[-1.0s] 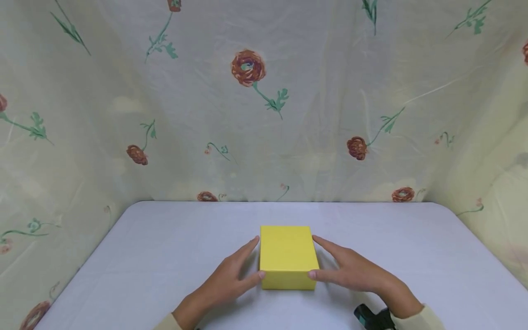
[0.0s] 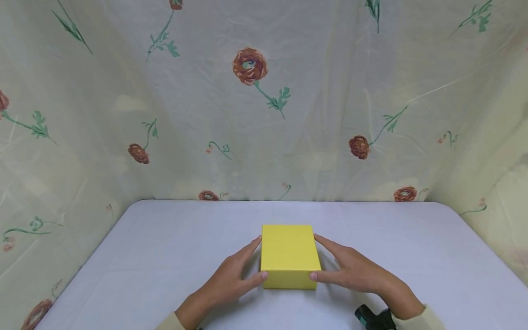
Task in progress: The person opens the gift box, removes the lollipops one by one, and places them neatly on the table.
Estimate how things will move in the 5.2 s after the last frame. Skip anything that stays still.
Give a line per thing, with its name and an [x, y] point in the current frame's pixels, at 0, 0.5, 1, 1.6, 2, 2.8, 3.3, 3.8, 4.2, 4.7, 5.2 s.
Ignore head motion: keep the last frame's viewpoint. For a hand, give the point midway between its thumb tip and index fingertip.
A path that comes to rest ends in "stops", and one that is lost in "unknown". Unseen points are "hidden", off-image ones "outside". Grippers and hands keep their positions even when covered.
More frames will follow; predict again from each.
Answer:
yellow box lid: [290, 250] [290, 247] [290, 244] [281, 234] [267, 226] [228, 215] [212, 211] [205, 209] [203, 198] [200, 206] [200, 214]
right hand: [314, 245] [314, 243] [314, 240] [306, 231] [292, 222] [257, 212] [243, 209] [235, 206] [233, 203] [228, 210] [226, 214]

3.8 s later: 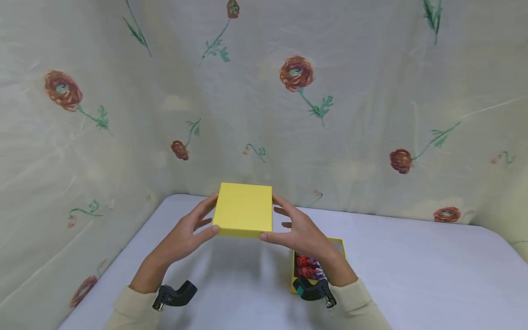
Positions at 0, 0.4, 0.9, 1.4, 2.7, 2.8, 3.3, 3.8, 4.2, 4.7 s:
yellow box lid: [243, 209] [242, 198] [238, 205] [236, 213] [231, 231] [231, 232] [229, 235] stops
left hand: [229, 208] [226, 202] [225, 206] [226, 209] [214, 212] [213, 213] [213, 220] stops
right hand: [271, 209] [270, 206] [264, 212] [261, 216] [253, 232] [252, 234] [248, 244] [247, 249] [243, 255] [248, 248]

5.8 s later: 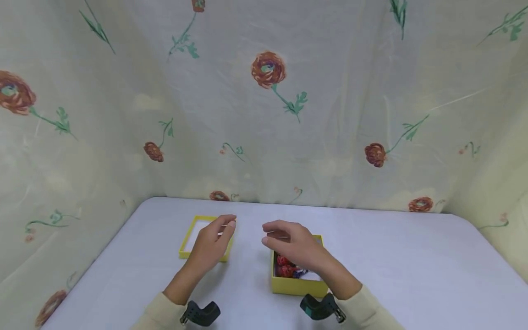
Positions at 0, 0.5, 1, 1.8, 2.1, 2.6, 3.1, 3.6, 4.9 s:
left hand: [244, 215] [270, 226] [281, 243] stops
right hand: [268, 229] [285, 228] [287, 233] [285, 240] stops

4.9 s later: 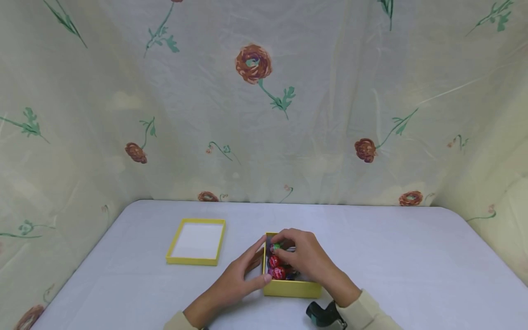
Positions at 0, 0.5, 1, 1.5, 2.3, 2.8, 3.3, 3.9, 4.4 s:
green lollipop: [276, 247] [278, 245] [286, 237] [298, 230] [323, 230] [333, 235] [340, 241] [340, 248] [339, 250]
right hand: [278, 241] [279, 240] [288, 231] [299, 225] [324, 225] [331, 229] [338, 236] [339, 242] [338, 245]

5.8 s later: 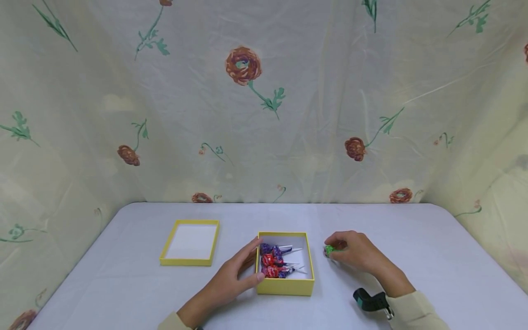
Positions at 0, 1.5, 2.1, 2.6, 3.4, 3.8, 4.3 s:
right hand: [329, 244] [327, 234] [315, 231] [297, 229] [277, 239] [273, 243] [272, 248]

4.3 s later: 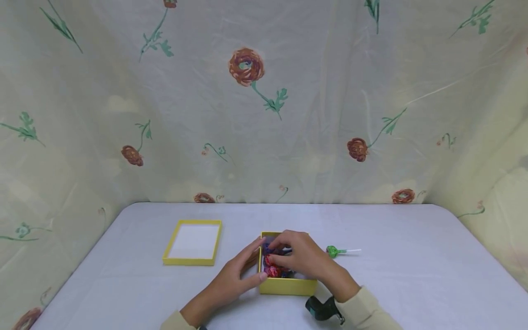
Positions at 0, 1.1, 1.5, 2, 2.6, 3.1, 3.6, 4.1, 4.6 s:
red lollipop: [270, 260] [271, 258] [271, 258] [271, 257] [271, 255] [272, 250] [275, 244] [285, 241] [301, 240]
right hand: [274, 248] [274, 254] [274, 252] [275, 252] [275, 251] [277, 245] [278, 239] [288, 237] [302, 235]

